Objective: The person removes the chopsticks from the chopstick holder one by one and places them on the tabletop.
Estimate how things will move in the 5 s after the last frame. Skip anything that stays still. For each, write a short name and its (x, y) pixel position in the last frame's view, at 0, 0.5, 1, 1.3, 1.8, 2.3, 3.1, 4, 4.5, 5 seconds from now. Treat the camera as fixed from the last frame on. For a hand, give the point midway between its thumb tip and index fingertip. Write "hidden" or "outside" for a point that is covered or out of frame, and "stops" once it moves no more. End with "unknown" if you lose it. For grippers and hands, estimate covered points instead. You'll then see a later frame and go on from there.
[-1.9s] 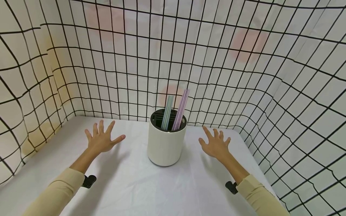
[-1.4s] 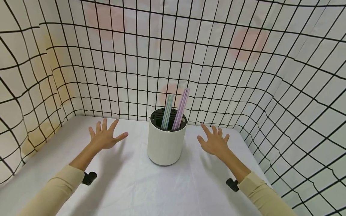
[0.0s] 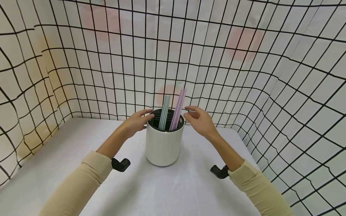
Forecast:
pink chopstick: (179, 110) (179, 110) (179, 109) (180, 108) (182, 105) (192, 89) (219, 109) (235, 150) (240, 160) (238, 161)
right hand: (187, 111) (184, 111) (181, 114) (181, 113) (184, 106) (195, 85) (224, 99) (237, 142) (240, 153) (239, 155)

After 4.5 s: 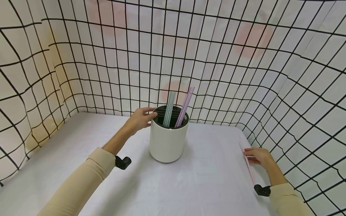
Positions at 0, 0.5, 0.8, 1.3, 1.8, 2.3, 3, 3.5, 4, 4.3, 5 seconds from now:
purple chopstick: (186, 107) (186, 107) (186, 107) (186, 107) (186, 107) (186, 107) (186, 107) (196, 92) (222, 80) (230, 94) (240, 131)
right hand: (245, 153) (243, 154) (244, 154) (237, 142) (213, 117) (192, 111) (188, 110) (198, 91) (224, 77) (233, 86) (238, 122)

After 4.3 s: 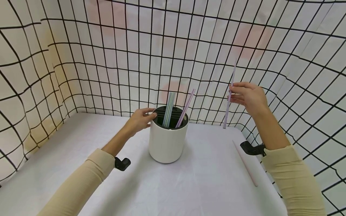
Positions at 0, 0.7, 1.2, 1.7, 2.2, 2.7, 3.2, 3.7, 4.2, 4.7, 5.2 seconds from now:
purple chopstick: (230, 95) (239, 131) (240, 152) (239, 158) (240, 160) stops
pink chopstick: (185, 109) (185, 109) (185, 109) (185, 109) (185, 109) (185, 109) (185, 109) (185, 109) (185, 109) (187, 107) (199, 94)
right hand: (232, 87) (237, 123) (236, 143) (238, 151) (238, 153) (235, 141) (213, 115) (193, 110) (187, 112) (190, 107) (203, 90)

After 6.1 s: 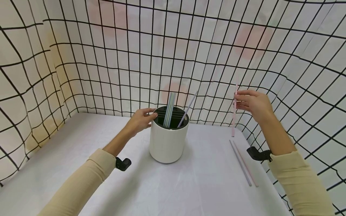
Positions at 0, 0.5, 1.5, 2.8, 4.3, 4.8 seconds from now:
pink chopstick: (235, 106) (238, 131) (237, 164) stops
purple chopstick: (188, 109) (188, 109) (188, 109) (188, 109) (188, 109) (196, 99)
right hand: (237, 95) (237, 119) (234, 152) (216, 120) (189, 110) (200, 96)

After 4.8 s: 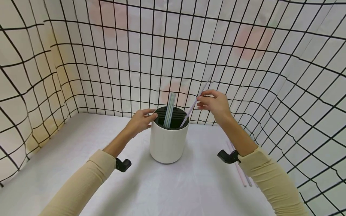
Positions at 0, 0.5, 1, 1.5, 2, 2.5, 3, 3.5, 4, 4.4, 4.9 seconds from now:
purple chopstick: (197, 100) (223, 92) (232, 119) (234, 141) (232, 157) (232, 163) (231, 166) stops
right hand: (200, 97) (227, 86) (234, 109) (233, 129) (230, 147) (230, 153) (231, 150) (219, 126) (195, 109) (178, 108) (174, 112)

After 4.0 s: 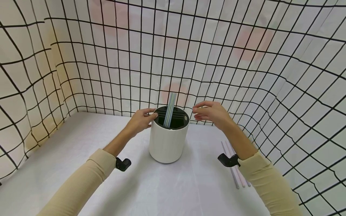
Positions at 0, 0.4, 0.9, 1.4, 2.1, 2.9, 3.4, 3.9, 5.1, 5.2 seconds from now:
light blue chopstick: (171, 110) (171, 110) (172, 110) (173, 110) (201, 91) (221, 126) (227, 152) (227, 162) stops
right hand: (195, 109) (178, 108) (174, 112) (177, 107) (208, 83) (224, 113) (226, 135) (225, 148) (226, 146) (224, 143)

